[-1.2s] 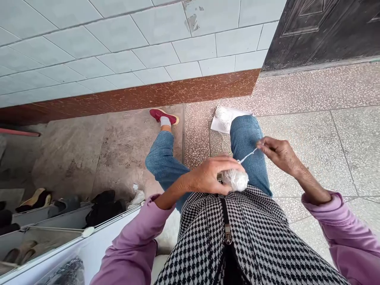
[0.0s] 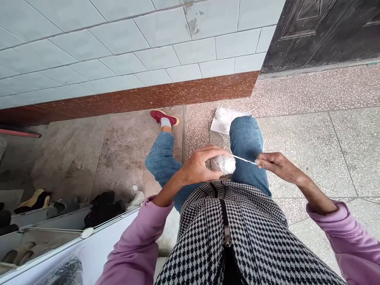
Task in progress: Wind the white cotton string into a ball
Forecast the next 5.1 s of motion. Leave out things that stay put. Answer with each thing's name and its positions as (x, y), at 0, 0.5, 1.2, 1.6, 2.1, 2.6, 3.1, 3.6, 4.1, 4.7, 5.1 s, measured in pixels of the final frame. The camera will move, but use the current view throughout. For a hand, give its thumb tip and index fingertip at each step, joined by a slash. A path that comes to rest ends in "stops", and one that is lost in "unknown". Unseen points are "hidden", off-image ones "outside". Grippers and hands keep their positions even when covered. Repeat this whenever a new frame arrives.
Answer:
white cotton string ball: (224, 164) (235, 176) (224, 159) (222, 158) (243, 174) (238, 154) (213, 136) (214, 116) (248, 65) (257, 64) (269, 76)
left hand: (222, 171)/(231, 158) (233, 186)/(241, 169) (221, 167)/(227, 152) (219, 167)/(224, 152) (240, 181)/(249, 164) (229, 157)/(241, 151) (214, 145)/(211, 127) (205, 113)/(210, 100) (244, 54)/(248, 62) (258, 66)/(256, 58) (266, 71)/(270, 71)
right hand: (255, 161)/(262, 170) (253, 146)/(248, 142) (245, 147)/(243, 144) (250, 144)/(249, 145) (247, 153)/(245, 157) (250, 151)/(249, 156) (293, 143)/(293, 148) (314, 141)/(310, 146) (308, 53)/(299, 55) (252, 80)/(251, 94) (279, 57)/(281, 73)

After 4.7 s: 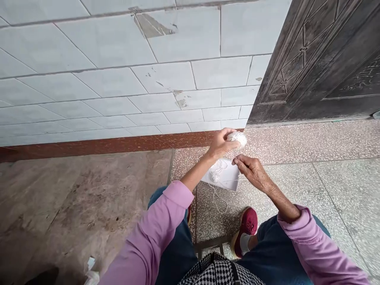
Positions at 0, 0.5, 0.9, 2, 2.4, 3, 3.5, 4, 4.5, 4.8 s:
white cotton string ball: (237, 140) (248, 159) (231, 139) (210, 127) (203, 121) (233, 163) (228, 150) (224, 151) (223, 137) (230, 137)
left hand: (239, 144)/(237, 134) (245, 157)/(250, 151) (233, 147)/(230, 131) (209, 130)/(211, 119) (198, 120)/(202, 112) (230, 169)/(242, 155) (222, 156)/(232, 144) (225, 158)/(228, 145) (224, 138)/(228, 133) (232, 138)/(232, 134)
right hand: (234, 158)/(234, 167) (255, 147)/(260, 155) (230, 157)/(234, 165) (244, 147)/(247, 147) (239, 150)/(245, 153) (245, 147)/(250, 150) (242, 149)/(245, 154) (255, 145)/(256, 149) (237, 153)/(234, 146) (228, 156)/(226, 161)

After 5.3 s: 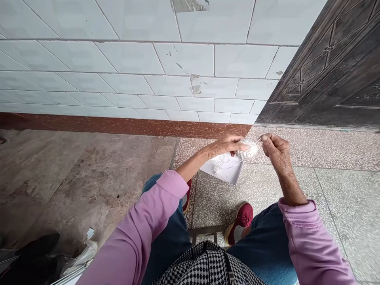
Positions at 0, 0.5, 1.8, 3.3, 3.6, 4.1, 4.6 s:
white cotton string ball: (247, 149) (251, 144) (219, 117) (232, 116) (249, 154) (243, 136) (242, 152)
left hand: (250, 149)/(249, 149) (254, 149)/(254, 137) (211, 114)/(228, 104) (226, 115)/(240, 108) (242, 157)/(255, 149) (235, 143)/(248, 133) (235, 153)/(243, 150)
right hand: (262, 136)/(261, 146) (253, 138)/(255, 147) (269, 140)/(264, 147) (260, 132)/(261, 137) (261, 134)/(264, 144) (259, 142)/(256, 149) (258, 147)/(257, 143)

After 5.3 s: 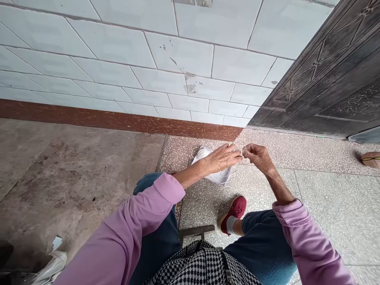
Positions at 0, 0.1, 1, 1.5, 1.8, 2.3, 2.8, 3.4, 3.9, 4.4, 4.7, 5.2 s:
white cotton string ball: hidden hidden hidden hidden hidden (236, 179) (220, 128) (236, 133) (236, 133) (195, 105) (149, 98) (167, 105)
left hand: (234, 159)/(238, 160) (233, 159)/(238, 160) (235, 157)/(239, 159) (229, 154)/(234, 156) (227, 154)/(235, 155) (230, 181)/(240, 180) (220, 131)/(224, 121) (235, 134)/(237, 127) (237, 131)/(236, 128) (193, 99)/(192, 99) (145, 88)/(147, 95) (163, 99)/(163, 100)
right hand: (239, 151)/(244, 155) (239, 149)/(243, 155) (245, 147)/(247, 147) (249, 154)/(250, 160) (257, 149)/(262, 158) (262, 143)/(255, 142) (258, 154)/(257, 158) (247, 145)/(243, 142) (243, 146)/(246, 155) (261, 156)/(261, 163) (278, 169)/(280, 174) unknown

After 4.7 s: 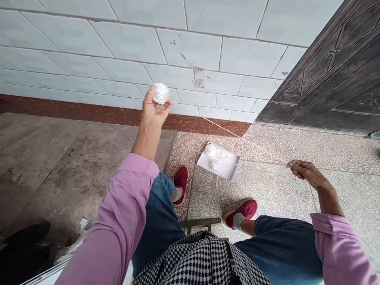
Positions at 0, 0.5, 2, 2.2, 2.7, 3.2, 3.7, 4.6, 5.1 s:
white cotton string ball: (160, 93) (177, 99) (238, 132) (233, 135) (248, 135) (234, 130) (246, 139) (211, 99) (236, 107)
left hand: (157, 83)/(158, 90) (173, 93)/(173, 94) (241, 136)/(234, 125) (236, 143)/(232, 129) (245, 138)/(250, 131) (236, 136)/(235, 123) (240, 141)/(252, 131) (207, 98)/(210, 92) (233, 105)/(234, 101)

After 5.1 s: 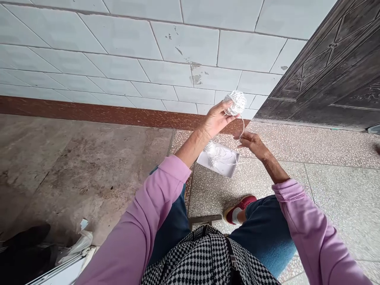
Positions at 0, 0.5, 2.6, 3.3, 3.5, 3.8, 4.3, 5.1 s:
white cotton string ball: (235, 103) (228, 106) (207, 156) (233, 118) (228, 119) (238, 135) (239, 123) (240, 130)
left hand: (232, 101)/(233, 97) (225, 104)/(226, 101) (204, 160)/(210, 157) (235, 116)/(233, 115) (233, 120)/(228, 114) (241, 138)/(242, 129) (237, 125)/(234, 118) (234, 132)/(244, 125)
right hand: (237, 140)/(235, 136) (257, 130)/(258, 135) (368, 228)/outside (235, 135)/(232, 142) (228, 144)/(228, 152) (250, 128)/(253, 137) (238, 137)/(238, 146) (244, 133)/(248, 145)

